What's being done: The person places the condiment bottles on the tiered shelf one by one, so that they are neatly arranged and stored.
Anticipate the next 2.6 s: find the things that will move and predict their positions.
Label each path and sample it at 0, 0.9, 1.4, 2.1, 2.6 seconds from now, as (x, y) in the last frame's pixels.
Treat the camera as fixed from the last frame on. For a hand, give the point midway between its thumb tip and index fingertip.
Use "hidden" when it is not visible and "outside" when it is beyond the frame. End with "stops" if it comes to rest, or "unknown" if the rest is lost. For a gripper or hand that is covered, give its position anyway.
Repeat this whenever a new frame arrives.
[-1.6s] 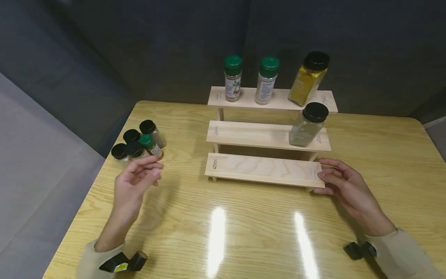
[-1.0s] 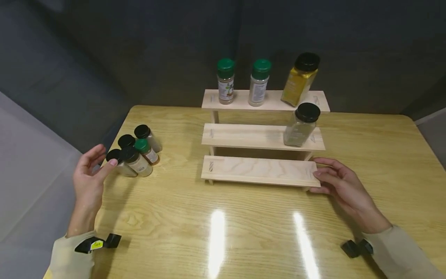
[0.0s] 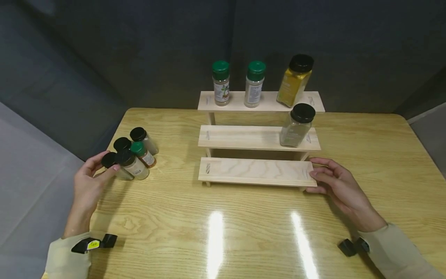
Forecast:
square black-capped jar of off-white powder: (117, 167) (110, 178) (135, 177) (187, 157) (218, 137)
left hand: (125, 159) (112, 171) (135, 171) (188, 148) (223, 127)

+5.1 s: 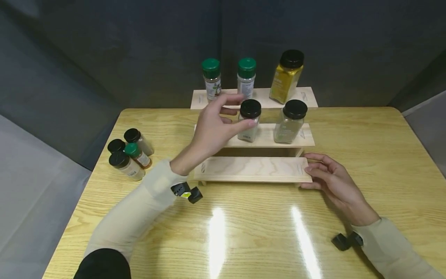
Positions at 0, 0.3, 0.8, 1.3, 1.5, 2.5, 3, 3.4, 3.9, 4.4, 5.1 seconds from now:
round black-capped bottle with white label: (127, 166) (127, 166) (127, 166) (127, 166) (127, 166) (126, 166) (127, 168) (140, 159) (165, 142) (188, 128) (207, 118)
left hand: (253, 111) (226, 116) (165, 130) (128, 142) (126, 147) (132, 155) (132, 157) (147, 150) (172, 131) (196, 115) (217, 104)

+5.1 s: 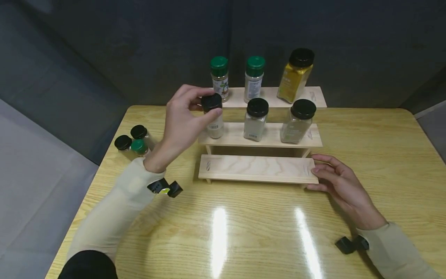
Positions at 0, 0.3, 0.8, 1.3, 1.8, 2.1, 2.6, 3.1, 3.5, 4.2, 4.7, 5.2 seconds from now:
square black-capped jar of brown spice: (128, 148) (128, 148) (128, 148) (128, 148) (128, 148) (128, 148) (128, 148) (128, 148) (121, 152) (120, 155) (116, 165) (125, 177)
left hand: (224, 103) (227, 103) (228, 103) (196, 107) (135, 126) (136, 135) (141, 139) (132, 140) (133, 141) (131, 142) (127, 150) (144, 157)

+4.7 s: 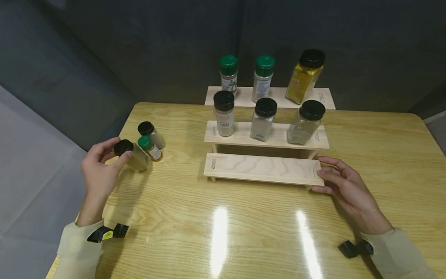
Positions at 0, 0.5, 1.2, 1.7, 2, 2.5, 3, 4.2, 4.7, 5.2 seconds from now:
square black-capped jar of brown spice: (132, 156) (149, 163) (207, 166) (250, 166) (273, 167) (296, 163) (304, 161) stops
left hand: (134, 145) (151, 153) (212, 159) (260, 158) (285, 159) (309, 155) (317, 152) (316, 153) (269, 159) (202, 149)

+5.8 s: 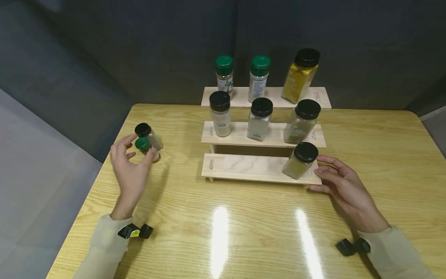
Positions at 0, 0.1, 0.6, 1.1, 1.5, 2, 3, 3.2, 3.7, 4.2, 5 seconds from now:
small green-capped bottle of orange spice: (146, 149) (146, 149) (147, 150) (150, 153) (162, 153) (184, 154) (249, 152) (255, 153) (261, 157) stops
left hand: (155, 143) (154, 142) (153, 142) (155, 143) (169, 144) (192, 145) (258, 145) (266, 146) (272, 149) (271, 150) (234, 132)

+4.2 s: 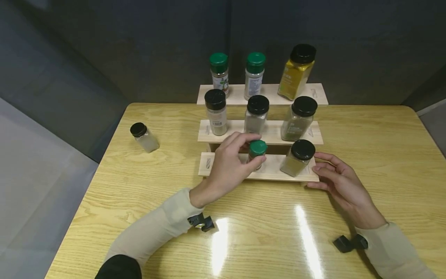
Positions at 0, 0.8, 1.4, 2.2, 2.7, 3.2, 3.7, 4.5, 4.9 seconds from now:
square black-capped jar of beige powder: (145, 137) (145, 137) (145, 137) (144, 138) (144, 138) (147, 140) (158, 143) (190, 152) (208, 154)
left hand: (268, 148) (230, 131) (150, 116) (149, 124) (151, 128) (154, 129) (166, 132) (197, 143) (218, 146)

